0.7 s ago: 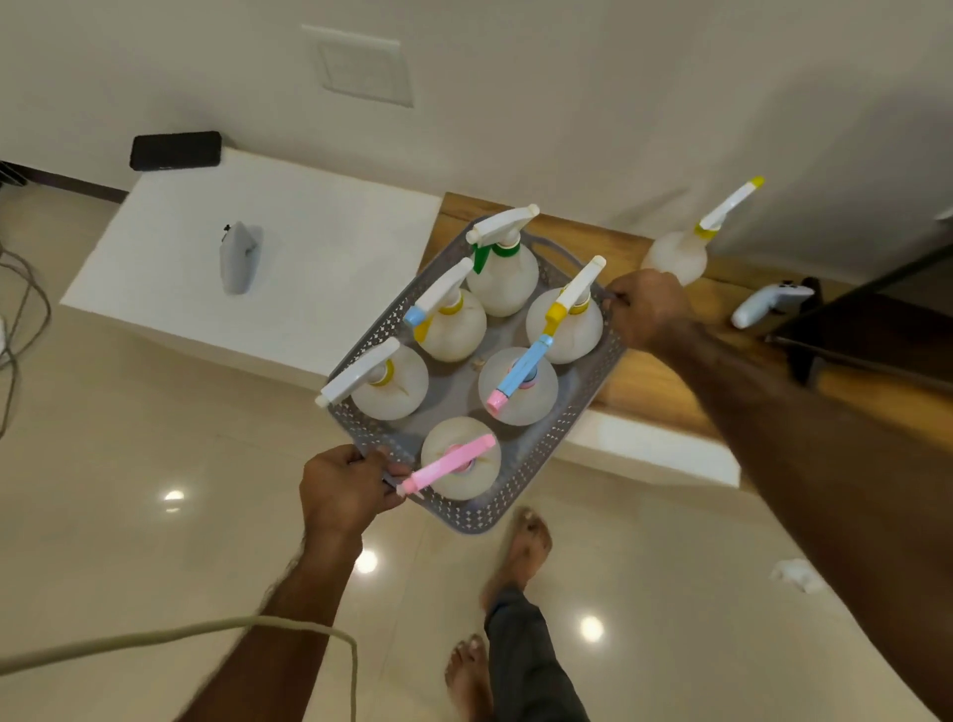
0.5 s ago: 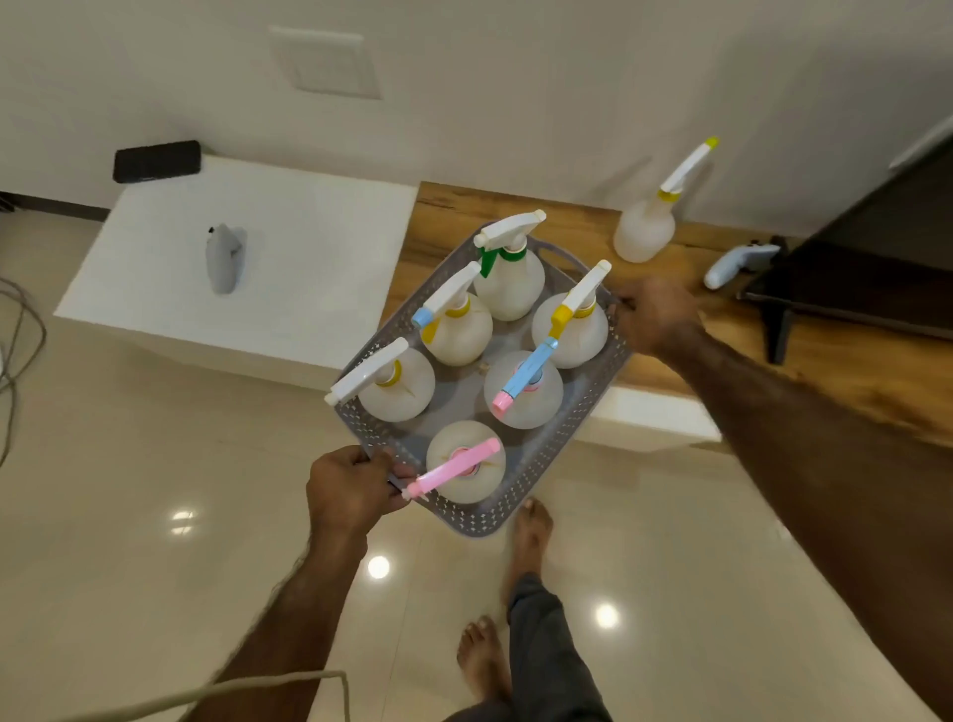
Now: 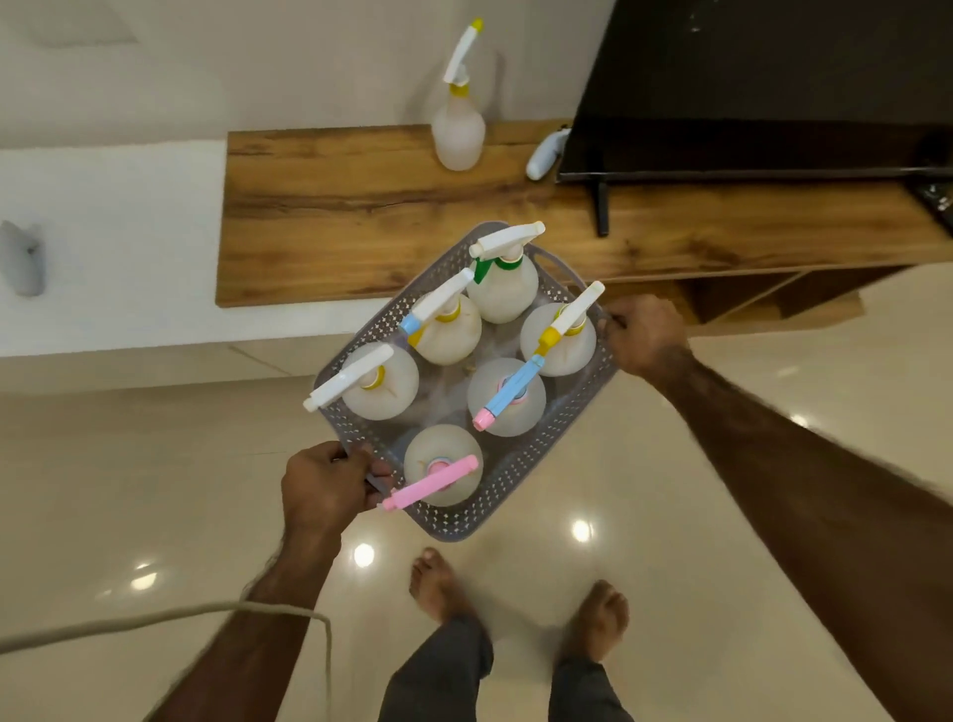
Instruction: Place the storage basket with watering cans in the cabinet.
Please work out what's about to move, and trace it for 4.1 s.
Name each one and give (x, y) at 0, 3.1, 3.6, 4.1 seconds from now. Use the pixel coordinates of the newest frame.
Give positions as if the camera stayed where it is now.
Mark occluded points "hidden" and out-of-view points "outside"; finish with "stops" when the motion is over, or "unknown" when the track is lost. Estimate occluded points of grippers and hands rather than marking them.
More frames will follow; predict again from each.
gray perforated basket with six spray bottles: (465, 380) hidden hidden (630, 303)

